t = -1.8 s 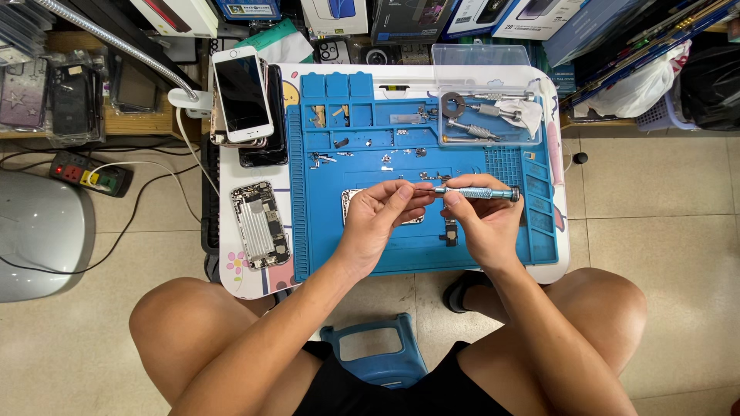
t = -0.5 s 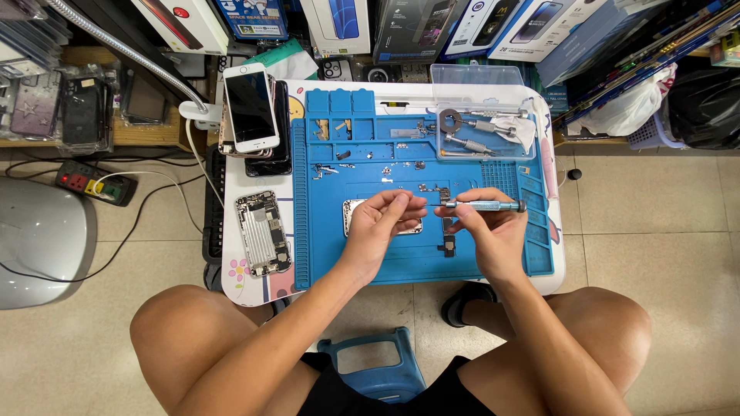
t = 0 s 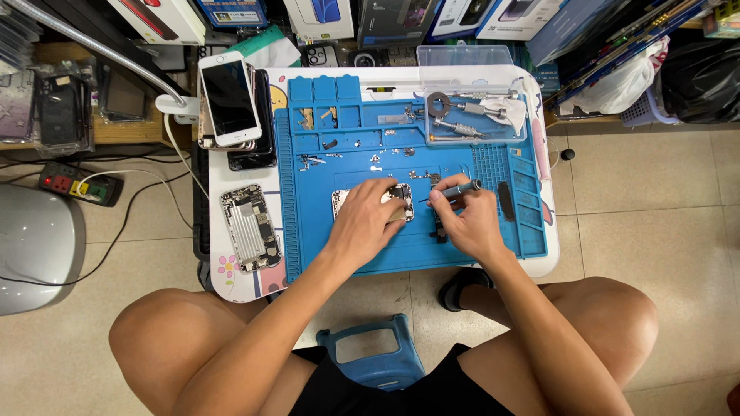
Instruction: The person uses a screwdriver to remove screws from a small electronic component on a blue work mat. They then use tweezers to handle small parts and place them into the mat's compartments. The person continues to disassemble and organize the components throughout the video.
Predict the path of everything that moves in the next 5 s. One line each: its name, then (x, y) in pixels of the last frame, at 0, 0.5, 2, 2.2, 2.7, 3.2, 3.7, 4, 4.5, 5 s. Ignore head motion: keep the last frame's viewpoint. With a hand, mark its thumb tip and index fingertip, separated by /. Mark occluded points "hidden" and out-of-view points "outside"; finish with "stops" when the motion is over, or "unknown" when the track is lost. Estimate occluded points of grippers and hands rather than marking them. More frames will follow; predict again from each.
light blue precision screwdriver: (456, 191) (441, 199) (428, 200) (425, 194) (425, 195) (414, 191) stops
right hand: (432, 191)/(435, 192) (420, 200)/(422, 201) (412, 201)/(413, 201) (411, 199)/(411, 194) (418, 190)/(415, 188) (415, 191)/(412, 190) (411, 190)/(416, 189) (412, 191)/(417, 191) (408, 195)/(417, 194) (413, 192)/(418, 192)

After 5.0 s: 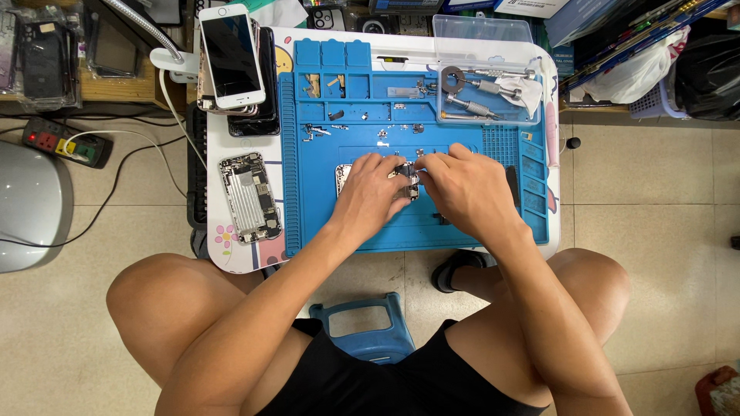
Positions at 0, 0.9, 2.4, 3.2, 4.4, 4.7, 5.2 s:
light blue precision screwdriver: (421, 170) (418, 168) (419, 171) (416, 174) (439, 181) (501, 156) (501, 120)
right hand: (424, 169)/(428, 170) (423, 168)/(430, 171) (424, 171)/(432, 178) (425, 176)/(433, 186) (442, 172)/(440, 166) (494, 147)/(491, 145) (511, 128)/(511, 112)

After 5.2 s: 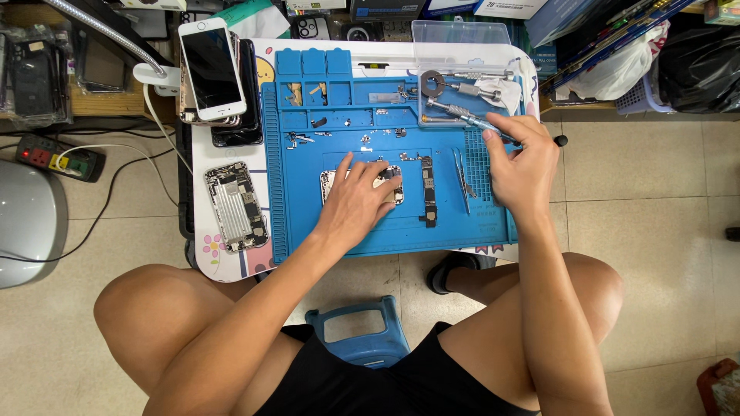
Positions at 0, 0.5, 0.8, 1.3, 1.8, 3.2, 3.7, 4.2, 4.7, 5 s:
light blue precision screwdriver: (476, 121) (473, 97) (468, 98) (467, 98) (468, 106) stops
left hand: (392, 205)/(398, 184) (391, 204)/(393, 177) (391, 203)/(392, 176) (392, 205)/(391, 175) (394, 203)/(393, 175) (360, 174)/(360, 177) (381, 184)/(376, 185) stops
right hand: (486, 129)/(486, 113) (480, 103)/(476, 93) (475, 106)/(471, 95) (477, 107)/(469, 99) (478, 126)/(474, 118) (439, 227)/(438, 211) (438, 225)/(436, 207) stops

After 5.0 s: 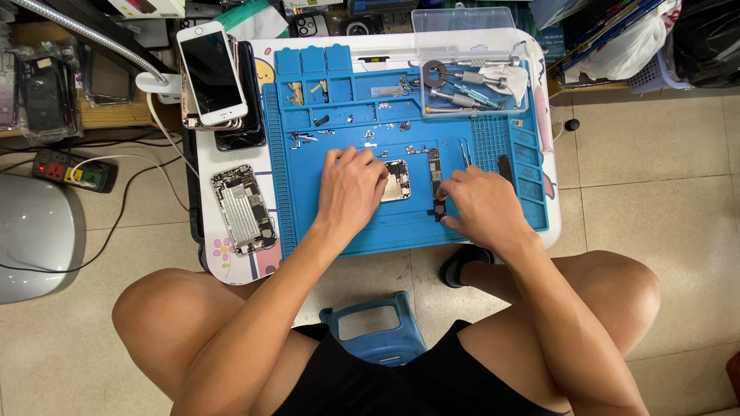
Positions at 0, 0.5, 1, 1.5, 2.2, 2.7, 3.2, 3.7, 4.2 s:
small black phone component: (439, 210) (439, 210) (439, 210) (439, 210) (439, 210) (439, 210) (439, 212) (400, 170) (336, 131)
left hand: (385, 179)/(382, 179) (382, 179)/(382, 179) (371, 176)/(376, 167) (376, 186)/(384, 174) (375, 186)/(388, 174) (375, 181)/(387, 174) (430, 209)/(426, 188) (401, 175)/(404, 162) (333, 136)/(333, 121)
right hand: (448, 218)/(446, 194) (447, 218)/(442, 192) (449, 219)/(445, 197) (448, 221)/(445, 196) (448, 223)/(441, 195) (449, 223)/(443, 197) (439, 221)/(441, 203) (456, 162)/(459, 150) (465, 161)/(474, 159)

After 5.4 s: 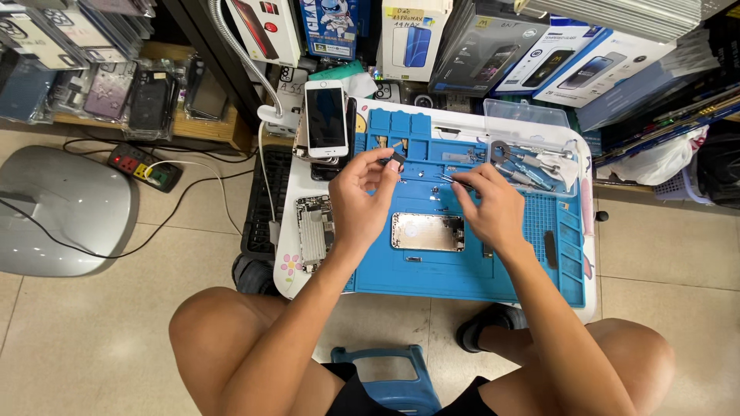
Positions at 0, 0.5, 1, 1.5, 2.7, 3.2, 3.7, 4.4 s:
small black phone component: (395, 161) (390, 163) (387, 167) (391, 172) (394, 175) (397, 176) (443, 203) (463, 209)
metal tweezers: (453, 180) (430, 168) (427, 165) (427, 167) (427, 172) (428, 170) (515, 207) (511, 219)
left hand: (393, 163)/(393, 154) (386, 166)/(385, 150) (382, 173)/(382, 158) (388, 175)/(391, 153) (394, 179)/(396, 159) (399, 183)/(396, 161) (449, 208)/(456, 196) (474, 219)/(476, 199)
right hand: (455, 184)/(453, 179) (430, 168)/(430, 166) (430, 169)/(430, 166) (428, 169)/(428, 167) (429, 171)/(429, 169) (430, 170)/(428, 169) (520, 210)/(513, 206) (513, 221)/(510, 221)

